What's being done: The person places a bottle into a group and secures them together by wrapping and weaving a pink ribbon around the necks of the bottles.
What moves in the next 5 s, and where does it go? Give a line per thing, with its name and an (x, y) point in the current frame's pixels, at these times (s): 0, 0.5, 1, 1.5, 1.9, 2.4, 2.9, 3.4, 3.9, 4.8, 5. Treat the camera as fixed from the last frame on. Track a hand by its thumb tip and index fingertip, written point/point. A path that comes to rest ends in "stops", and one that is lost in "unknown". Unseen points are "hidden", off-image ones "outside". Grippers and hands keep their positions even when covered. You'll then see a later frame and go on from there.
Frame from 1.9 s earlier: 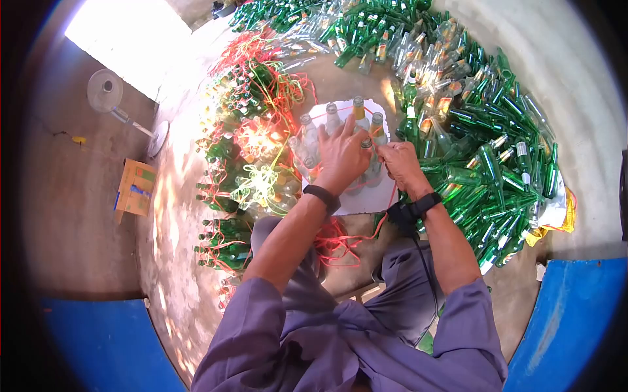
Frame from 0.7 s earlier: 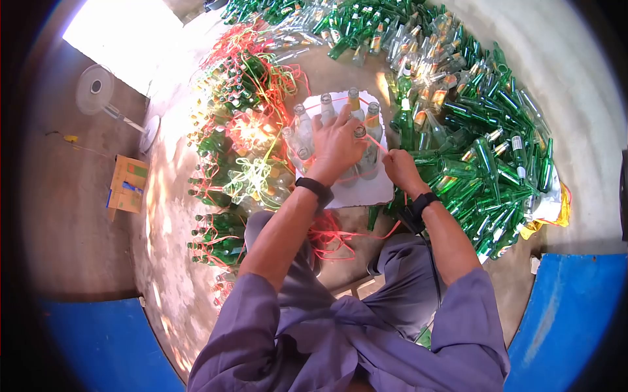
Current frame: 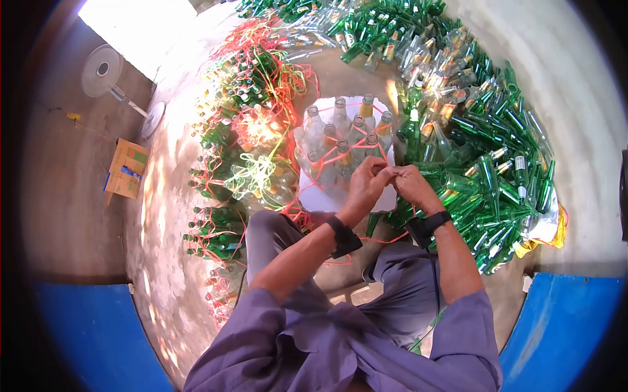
bundle of clear glass bottles: (343, 144) (343, 144) (343, 144) (343, 144) (343, 145) (343, 143) (343, 130) stops
pink ribbon: (391, 171) (388, 178) (387, 173) (384, 152) (383, 150) (383, 149) (364, 150) (359, 148) (359, 148) (371, 131) (379, 132)
left hand: (390, 170)/(386, 168) (379, 168)/(383, 169) (381, 193)/(379, 196) (357, 184)/(362, 174) (328, 182)/(308, 161) (330, 175)/(317, 159) (313, 143)/(301, 129) (315, 146)/(307, 127) (325, 154)/(314, 139) (343, 151)/(345, 125) (344, 150)/(348, 126)
right hand: (390, 175)/(386, 184) (395, 182)/(390, 186) (383, 144)/(381, 155) (385, 151)/(381, 158) (382, 150)/(384, 158) (381, 151)/(385, 161) (363, 151)/(368, 162) (358, 152)/(365, 162) (359, 153)/(363, 161) (373, 130)/(379, 136) (383, 128)/(387, 134)

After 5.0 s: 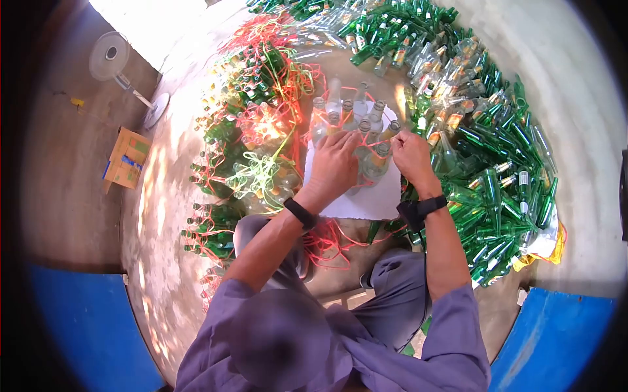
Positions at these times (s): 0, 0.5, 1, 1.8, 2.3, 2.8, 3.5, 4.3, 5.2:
bundle of clear glass bottles: (353, 131) (357, 134) (358, 133) (358, 136) (359, 134) (359, 135) (360, 140) stops
pink ribbon: (390, 141) (393, 147) (389, 150) (388, 145) (387, 144) (387, 144) (396, 156) (405, 154) (400, 160)
left hand: (353, 158)/(359, 134) (370, 145)/(379, 136) (372, 145)/(393, 135) (372, 137)/(384, 132) (356, 123)/(360, 121) (355, 120)/(360, 121) (360, 149)/(381, 127) (377, 156)/(396, 132) (398, 154)/(393, 154)
right hand: (394, 137)/(397, 143) (394, 145)/(392, 145) (385, 146)/(387, 152) (376, 158)/(381, 157) (384, 148)/(381, 158) (386, 145)/(383, 150) (395, 153)/(399, 164) (407, 154)/(412, 162) (383, 169)/(383, 159)

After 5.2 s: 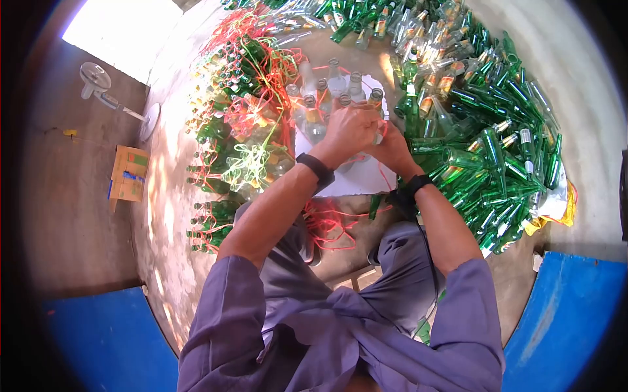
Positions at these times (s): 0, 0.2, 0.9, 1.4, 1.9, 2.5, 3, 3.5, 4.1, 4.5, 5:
bundle of clear glass bottles: (336, 115) (335, 115) (328, 116) (329, 115) (331, 115) (332, 115) (329, 113) (327, 108) (336, 112) (335, 113) (324, 108)
pink ribbon: (383, 127) (381, 122) (376, 116) (381, 126) (377, 123) (384, 128) (391, 123) (374, 83) (385, 99) (387, 103) (351, 127)
left hand: (377, 121)/(372, 123) (378, 122)/(371, 123) (370, 120)/(371, 121) (368, 121)/(368, 123) (369, 122)/(369, 122) (368, 125)/(369, 112) (368, 123)/(363, 97) (363, 119)/(358, 90) (342, 148)/(324, 112) (337, 148)/(303, 124) (293, 125)/(281, 116)
right hand: (367, 139)/(366, 130) (352, 140)/(361, 126) (352, 134)/(358, 125) (375, 147)/(376, 130) (377, 126)/(380, 136) (386, 133)/(387, 140) (392, 125)/(396, 136) (375, 78)/(381, 81) (379, 95)/(376, 102) (382, 102)/(378, 103) (350, 124)/(352, 135)

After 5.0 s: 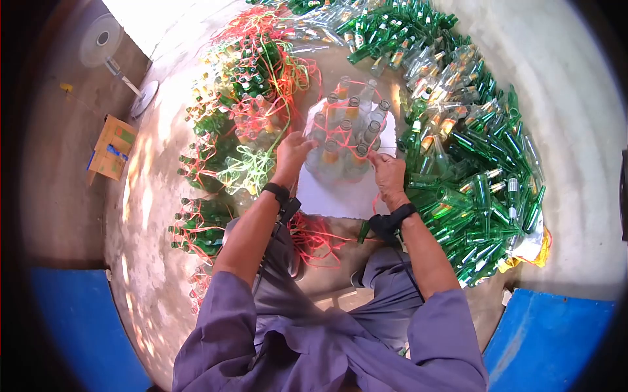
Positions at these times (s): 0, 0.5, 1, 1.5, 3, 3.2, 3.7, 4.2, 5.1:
pink ribbon: (371, 156) (377, 145) (373, 148) (369, 150) (367, 142) (369, 142) (382, 152) (387, 154) (399, 148)
left hand: (315, 141)/(302, 129) (323, 139)/(328, 127) (361, 139)/(367, 138) (364, 137)/(363, 139) (337, 115)/(340, 114) (335, 117)/(340, 116) (358, 139)/(356, 125) (368, 157)/(371, 137) (369, 155)/(370, 133)
right hand: (372, 153)/(370, 163) (376, 141)/(380, 151) (372, 146)/(368, 150) (367, 146)/(367, 151) (369, 147)/(364, 153) (372, 145)/(371, 152) (382, 152)/(388, 164) (386, 153)/(390, 164) (399, 151)/(405, 156)

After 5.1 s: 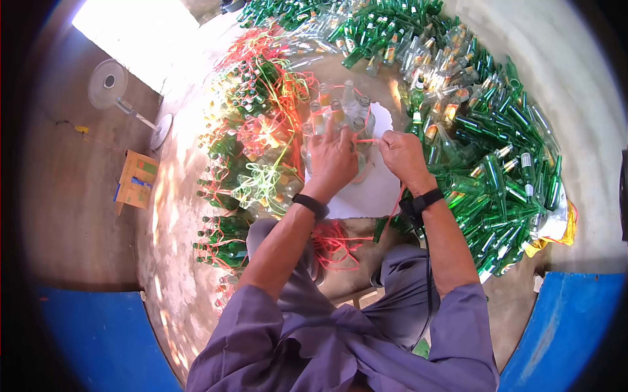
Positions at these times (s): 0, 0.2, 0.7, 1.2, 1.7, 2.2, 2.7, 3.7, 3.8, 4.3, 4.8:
pink ribbon: (379, 140) (365, 125) (358, 114) (371, 130) (372, 132) (354, 146) (350, 149) (348, 141) (347, 141) (352, 144) (347, 141)
left hand: (353, 152)/(349, 132) (352, 151)/(350, 130) (352, 153)/(346, 128) (349, 156)/(341, 130) (333, 165)/(301, 142) (302, 153)/(298, 120) (301, 148)/(299, 131) (342, 143)/(350, 118) (342, 141)/(351, 116) (347, 138)/(359, 116) (329, 126)/(342, 119)
right hand: (379, 142)/(387, 147) (365, 128)/(373, 129) (356, 117)/(363, 114) (369, 124)/(367, 132) (370, 127)/(366, 128) (351, 145)/(353, 154) (347, 147)/(350, 156) (346, 139)/(354, 152) (345, 138)/(353, 152) (348, 141)/(354, 156) (346, 142)/(355, 160)

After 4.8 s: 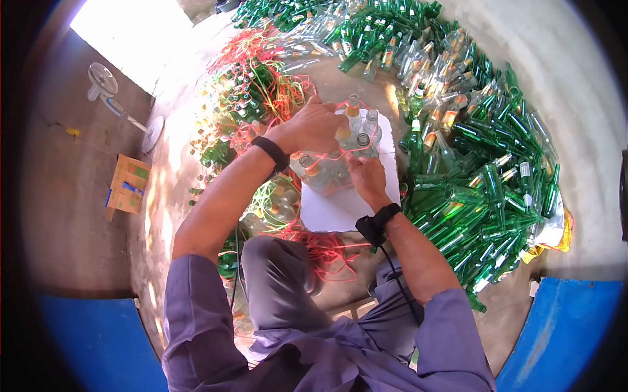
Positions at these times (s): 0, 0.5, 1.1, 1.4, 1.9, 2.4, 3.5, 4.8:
pink ribbon: (348, 155) (349, 153) (353, 150) (354, 153) (357, 164) (366, 172) (369, 181) (364, 170)
left hand: (331, 140)/(344, 132) (322, 120)/(334, 120) (339, 112)/(346, 111) (340, 109)/(345, 110) (347, 126)/(349, 115) (340, 159)/(350, 128) (349, 158)/(354, 136) (369, 194)/(370, 187)
right hand: (347, 155)/(356, 174) (346, 153)/(349, 167) (354, 152)/(351, 163) (355, 155)/(348, 164) (357, 163)/(358, 173) (366, 168)/(363, 175) (367, 181)/(368, 191) (361, 155)/(359, 162)

